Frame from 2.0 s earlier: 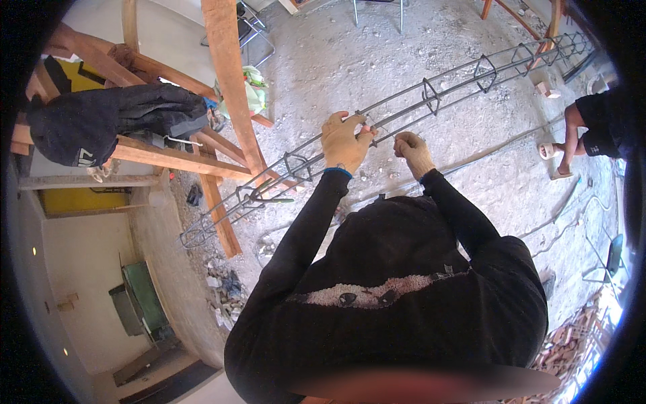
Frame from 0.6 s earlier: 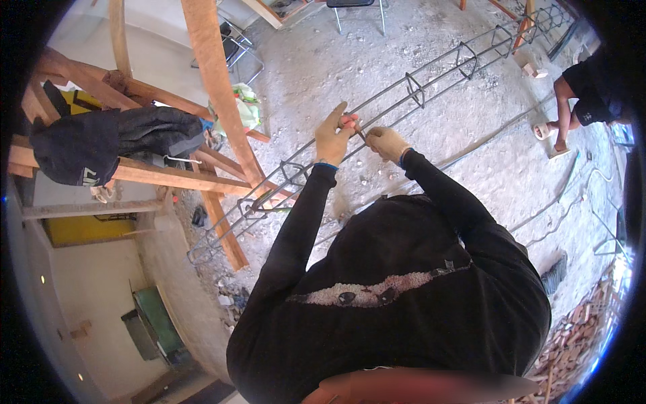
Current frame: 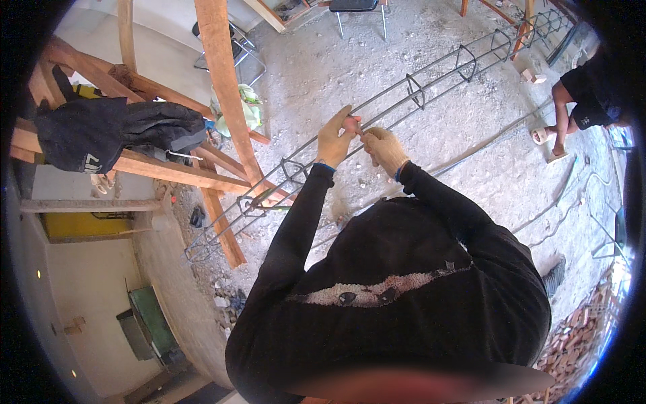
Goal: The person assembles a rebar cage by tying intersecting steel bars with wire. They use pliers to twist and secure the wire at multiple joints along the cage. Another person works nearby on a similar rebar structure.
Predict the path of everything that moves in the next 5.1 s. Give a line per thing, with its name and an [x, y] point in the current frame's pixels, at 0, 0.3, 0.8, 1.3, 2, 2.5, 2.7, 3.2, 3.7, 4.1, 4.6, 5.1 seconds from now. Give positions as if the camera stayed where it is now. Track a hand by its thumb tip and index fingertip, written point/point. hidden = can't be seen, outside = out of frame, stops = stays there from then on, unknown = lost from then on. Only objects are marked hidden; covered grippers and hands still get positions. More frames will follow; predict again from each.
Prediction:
thin tie wire: [360, 131] [355, 132] [358, 126] [351, 124] [324, 119] [348, 139] [348, 139] [347, 156] [361, 145] [365, 148] [362, 142] [361, 132]
left hand: [354, 131]/[349, 107] [356, 137]/[349, 111] [354, 129]/[351, 119] [347, 126]/[346, 123] [349, 128]/[346, 136] [345, 132]/[343, 151] [343, 134]/[343, 151] [332, 167]/[311, 156] [358, 153]/[357, 140] [360, 153]/[363, 147] [358, 134]/[349, 123] [362, 131]/[360, 134]
right hand: [366, 137]/[361, 141] [356, 138]/[352, 141] [364, 128]/[366, 121] [357, 131]/[356, 126] [355, 148]/[353, 140] [348, 140]/[343, 141] [349, 138]/[343, 138] [354, 140]/[350, 144] [360, 142]/[362, 150] [357, 150]/[359, 158] [377, 137]/[374, 149] [375, 134]/[374, 146]

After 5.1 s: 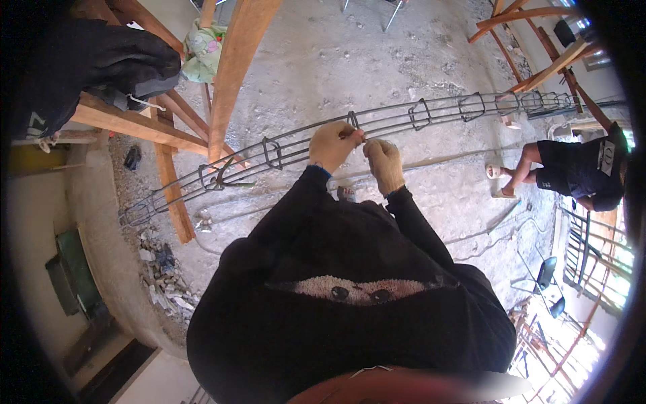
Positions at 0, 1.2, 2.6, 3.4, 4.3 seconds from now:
green-handled pliers: [230, 180] [230, 180] [230, 180] [316, 182] [361, 171]
thin tie wire: [362, 139] [360, 139] [363, 146] [363, 146] [358, 155]
left hand: [360, 136]/[354, 136] [364, 147]/[359, 143] [242, 180]/[234, 196] [286, 185]/[287, 174] [356, 166]/[362, 171]
right hand: [371, 143]/[365, 153] [342, 122]/[352, 130] [382, 145]/[383, 157] [398, 180]/[400, 164] [376, 194]/[373, 193]

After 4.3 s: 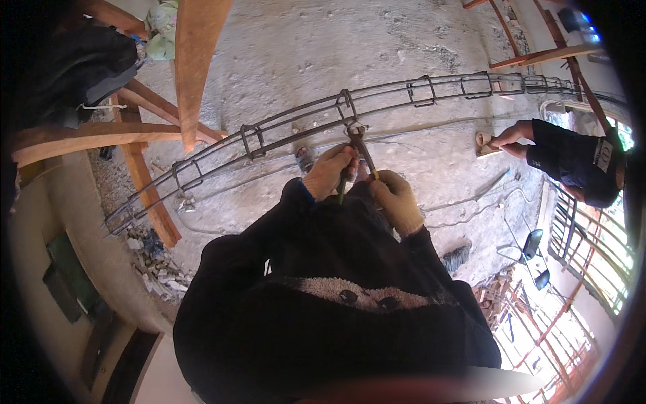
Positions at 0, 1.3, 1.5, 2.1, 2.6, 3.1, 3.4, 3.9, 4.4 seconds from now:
green-handled pliers: [357, 160] [368, 159] [367, 159] [368, 154] [374, 176] [364, 147] [373, 167] [364, 150] [375, 168]
thin tie wire: [352, 139] [373, 140] [375, 143] [383, 147] hidden hidden hidden hidden hidden
left hand: [349, 150]/[356, 154] [366, 139]/[371, 146] [375, 146]/[379, 153] [384, 143]/[387, 149] [378, 134]/[378, 148] [383, 144]/[384, 150] [377, 135]/[379, 146] [373, 143]/[370, 150] [371, 139]/[376, 143]
right hand: [374, 185]/[370, 180] [389, 164]/[378, 164] [385, 165]/[376, 165] [367, 185]/[367, 185] [392, 187]/[376, 192] [359, 170]/[365, 171] [386, 184]/[365, 177] [356, 187]/[357, 189] [380, 195]/[364, 177]

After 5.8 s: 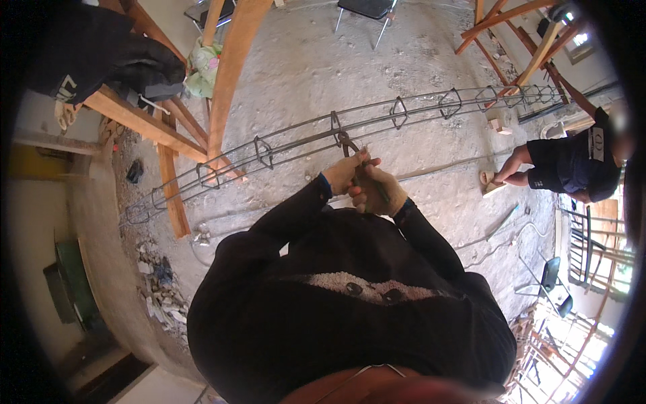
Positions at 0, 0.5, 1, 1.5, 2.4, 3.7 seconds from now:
green-handled pliers: [355, 162] [358, 159] [363, 161] [357, 159] [382, 155] [343, 147]
thin tie wire: hidden hidden hidden hidden [369, 139] [329, 175]
left hand: [365, 148]/[371, 160] [373, 144]/[374, 156] [365, 153]/[377, 158] [365, 152]/[373, 159] [366, 151]/[371, 142] [319, 162]/[324, 160]
right hand: [369, 170]/[355, 181] [370, 183]/[377, 172] [370, 179]/[382, 176] [370, 174]/[364, 183] [395, 174]/[406, 170] [351, 171]/[351, 159]

